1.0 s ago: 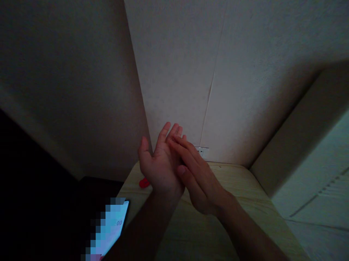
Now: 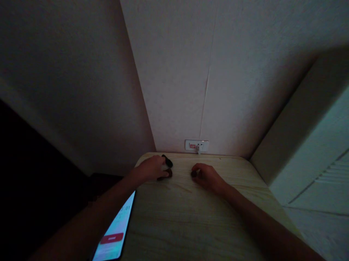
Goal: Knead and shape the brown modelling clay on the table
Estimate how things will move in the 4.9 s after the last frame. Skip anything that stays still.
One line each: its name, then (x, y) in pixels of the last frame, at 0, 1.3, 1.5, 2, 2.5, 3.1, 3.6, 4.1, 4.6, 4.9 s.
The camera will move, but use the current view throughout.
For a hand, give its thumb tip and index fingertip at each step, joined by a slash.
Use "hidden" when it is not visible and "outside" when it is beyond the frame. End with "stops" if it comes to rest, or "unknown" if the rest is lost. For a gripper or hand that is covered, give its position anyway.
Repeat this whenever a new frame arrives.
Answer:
large brown clay piece: hidden (191, 182) (195, 184) (199, 195) (207, 193) (202, 189) (204, 191) (206, 205) (210, 197) (206, 197)
right hand: (196, 178)/(193, 173) (193, 192)/(187, 175) (195, 193)/(191, 179) (202, 202)/(197, 190) (204, 198)/(201, 193) (202, 199)/(200, 186) (206, 199)/(207, 194) (209, 213)/(206, 209) (207, 203)/(205, 196) (208, 207)/(204, 195)

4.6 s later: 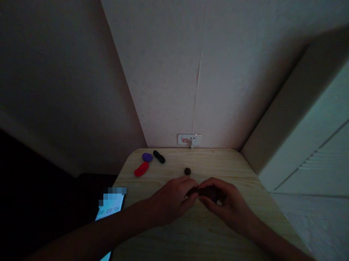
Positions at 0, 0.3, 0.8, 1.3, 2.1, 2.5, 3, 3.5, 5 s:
large brown clay piece: (203, 192) (199, 192) (198, 192) (195, 198) (193, 197) (190, 202) (192, 197) (192, 193) (195, 198)
left hand: (197, 197)/(200, 196) (197, 194)/(200, 196) (199, 196)/(198, 196) (195, 204)/(195, 201) (192, 199)/(194, 200) (198, 195)/(195, 190) (197, 196)/(195, 205) (196, 191)/(191, 206) (195, 196)/(188, 209)
right hand: (200, 198)/(199, 191) (201, 202)/(198, 190) (199, 203)/(197, 188) (199, 208)/(196, 198) (196, 210)/(198, 212) (188, 214)/(192, 207) (197, 203)/(187, 194) (194, 196)/(192, 194) (190, 206)/(190, 201)

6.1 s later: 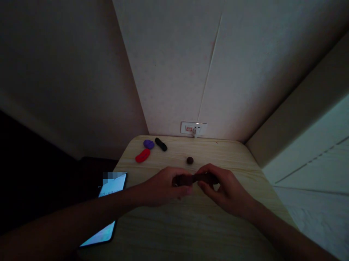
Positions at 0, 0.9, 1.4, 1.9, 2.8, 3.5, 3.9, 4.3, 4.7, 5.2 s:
large brown clay piece: (193, 178) (194, 176) (191, 176) (190, 177) (192, 175) (190, 179) (187, 179) (181, 174) hidden hidden
left hand: (194, 191)/(195, 186) (192, 184)/(197, 181) (190, 181)/(188, 184) (193, 181)/(190, 186) (194, 178)/(191, 186) (192, 181)/(187, 191) (187, 182)/(182, 190) (192, 175)/(185, 184) (192, 174)/(174, 186) (193, 169)/(187, 181)
right hand: (199, 183)/(197, 181) (192, 181)/(189, 180) (191, 178)/(189, 183) (192, 178)/(190, 185) (194, 171)/(197, 184) (191, 176)/(195, 184) (199, 165)/(203, 173) (202, 160)/(201, 168) (200, 161)/(209, 179) (201, 162)/(199, 170)

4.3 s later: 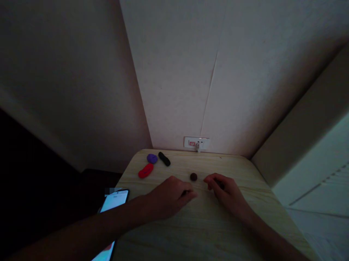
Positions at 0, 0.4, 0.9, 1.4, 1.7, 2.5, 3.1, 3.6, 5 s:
large brown clay piece: (184, 193) hidden hidden hidden hidden (183, 167) (214, 140) stops
left hand: (195, 194)/(189, 205) (196, 193)/(177, 207) (197, 188)/(190, 201) (205, 205)/(188, 216) (205, 210)/(185, 227) (192, 177)/(190, 163) (220, 137)/(210, 130) (215, 138)/(211, 137) (213, 127)/(212, 136)
right hand: (206, 177)/(205, 186) (204, 178)/(214, 198) (204, 180)/(203, 189) (200, 173)/(200, 179) (174, 169)/(173, 174) (193, 168)/(190, 167) (215, 139)/(213, 134) (215, 136)/(212, 136) (221, 137)/(217, 132)

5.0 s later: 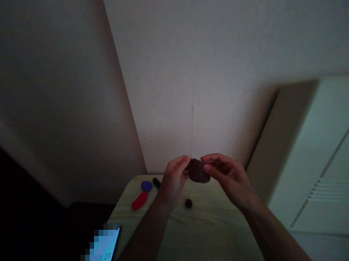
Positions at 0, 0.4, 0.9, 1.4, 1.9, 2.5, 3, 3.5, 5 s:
large brown clay piece: (198, 170) (199, 174) (204, 171) (210, 169) (207, 166) (206, 165) (198, 155) (195, 168) (195, 165)
left hand: (196, 157)/(197, 164) (201, 161)/(201, 166) (210, 165)/(210, 166) (215, 169)/(210, 166) (210, 166)/(209, 169) (216, 175)/(213, 174) (205, 164)/(202, 162) (198, 159)/(198, 161) (191, 155)/(191, 158)
right hand: (203, 166)/(201, 160) (199, 175)/(200, 169) (205, 163)/(207, 169) (210, 156)/(211, 167) (213, 158)/(211, 171) (211, 156)/(210, 171) (201, 166)/(201, 171) (202, 172)/(201, 180) (205, 164)/(207, 158)

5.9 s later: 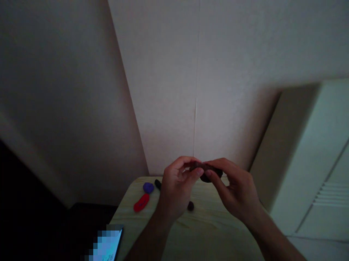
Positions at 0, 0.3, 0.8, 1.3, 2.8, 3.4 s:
large brown clay piece: (207, 172) (209, 180) (206, 174) (203, 176) (202, 174) (203, 170)
left hand: (205, 167)/(201, 163) (206, 170)/(202, 170) (198, 163)/(199, 162) (203, 165)/(200, 164) (206, 168)/(201, 167) (199, 161)/(196, 164)
right hand: (206, 172)/(202, 168) (209, 172)/(206, 172) (205, 175)/(206, 162) (209, 169)/(211, 158) (204, 174)/(205, 165) (197, 180)/(194, 167)

